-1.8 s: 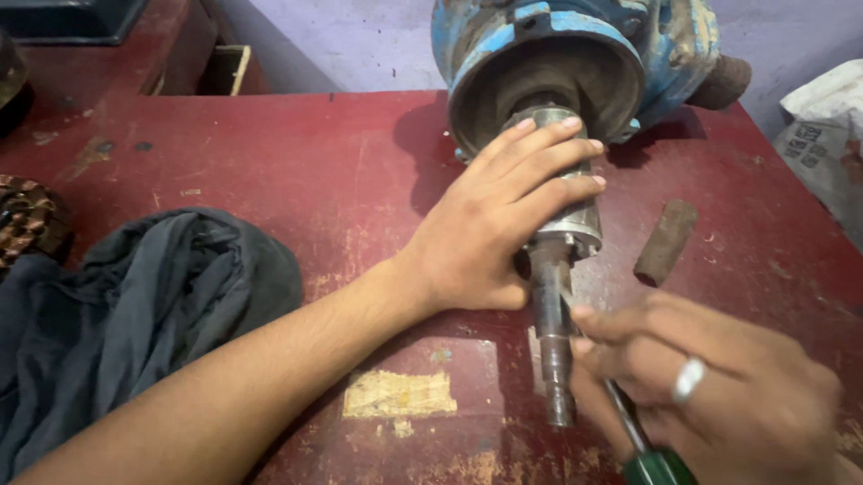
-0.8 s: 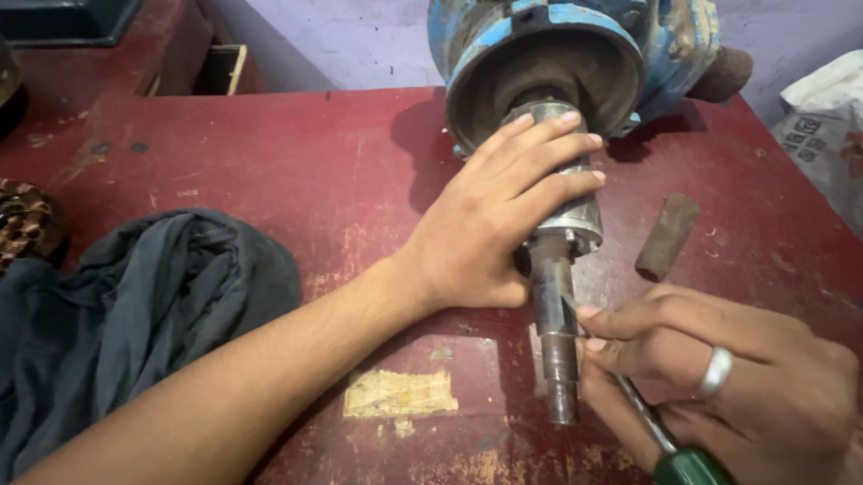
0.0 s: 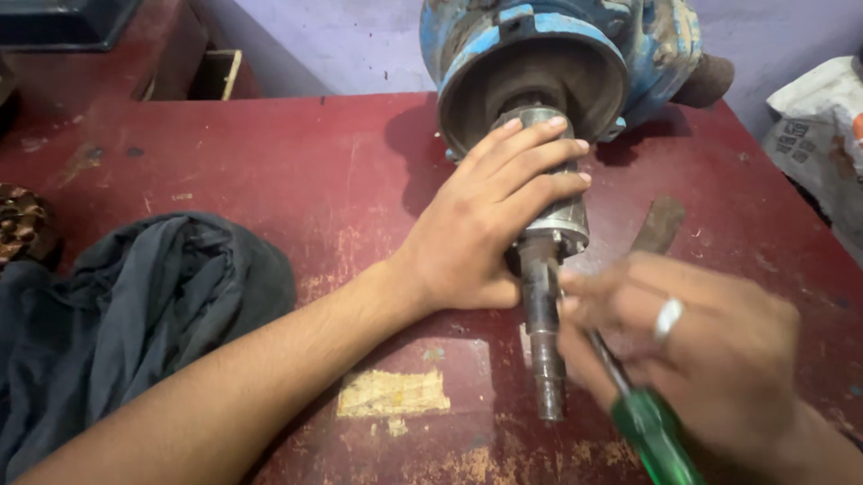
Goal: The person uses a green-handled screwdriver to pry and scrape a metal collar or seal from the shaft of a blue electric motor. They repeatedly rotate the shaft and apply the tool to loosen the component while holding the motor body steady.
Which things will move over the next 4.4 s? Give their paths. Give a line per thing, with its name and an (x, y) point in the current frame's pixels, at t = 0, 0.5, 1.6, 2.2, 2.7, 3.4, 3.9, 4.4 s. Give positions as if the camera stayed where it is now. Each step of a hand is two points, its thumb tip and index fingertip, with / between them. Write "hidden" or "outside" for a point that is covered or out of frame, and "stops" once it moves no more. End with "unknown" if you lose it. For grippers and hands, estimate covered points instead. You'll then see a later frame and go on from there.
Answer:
green-handled screwdriver: (635, 407) (649, 375) (824, 307) (560, 309) (449, 243) (459, 343) (455, 384) (521, 416)
left hand: (556, 274)/(579, 182) (552, 278)/(587, 189) (524, 268)/(580, 193) (583, 372)/(621, 300) (501, 245)/(486, 233) (509, 335)/(514, 311) (523, 336)/(515, 339) (580, 354)/(559, 366)
right hand: (562, 325)/(591, 314) (561, 311)/(586, 294) (673, 241)/(687, 232) (556, 281)/(578, 246) (606, 200)/(625, 201) (631, 153)/(641, 165) (624, 161)/(632, 172) (618, 171)/(624, 174)

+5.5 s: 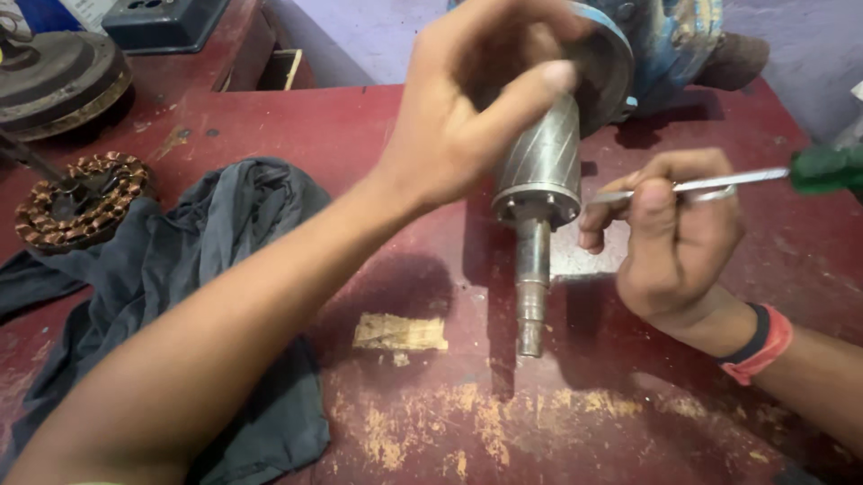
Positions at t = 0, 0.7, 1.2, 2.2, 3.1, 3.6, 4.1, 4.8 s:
green-handled screwdriver: (798, 171) (705, 173) (624, 344) (601, 373) (613, 357) (609, 332) (614, 330) (608, 364)
left hand: (579, 80)/(579, 42) (513, 171)/(519, 122) (509, 167)/(517, 121) stops
right hand: (658, 186)/(637, 190) (598, 212)/(588, 215) (549, 265)/(553, 250) (524, 265)/(537, 260) (540, 273)/(551, 261) (534, 270)/(549, 253) (542, 275)/(554, 259) (531, 270)/(544, 261)

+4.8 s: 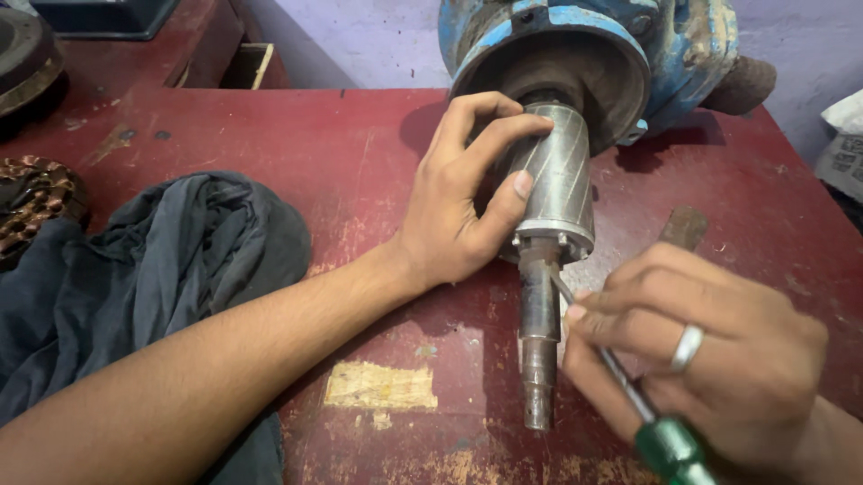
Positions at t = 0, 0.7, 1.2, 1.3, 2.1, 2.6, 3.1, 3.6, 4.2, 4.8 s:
green-handled screwdriver: (659, 434) (670, 429) (678, 397) (676, 444) (678, 426) (688, 395) (692, 389) (697, 382) (672, 411) (673, 431)
right hand: (556, 308)/(575, 301) (565, 317)/(588, 307) (585, 308)/(604, 300) (568, 315)/(593, 312) (574, 320)/(591, 313) (581, 304)/(603, 301) (587, 310)/(602, 297) (590, 308)/(608, 296) (582, 328)/(604, 317) (569, 340)/(590, 322)

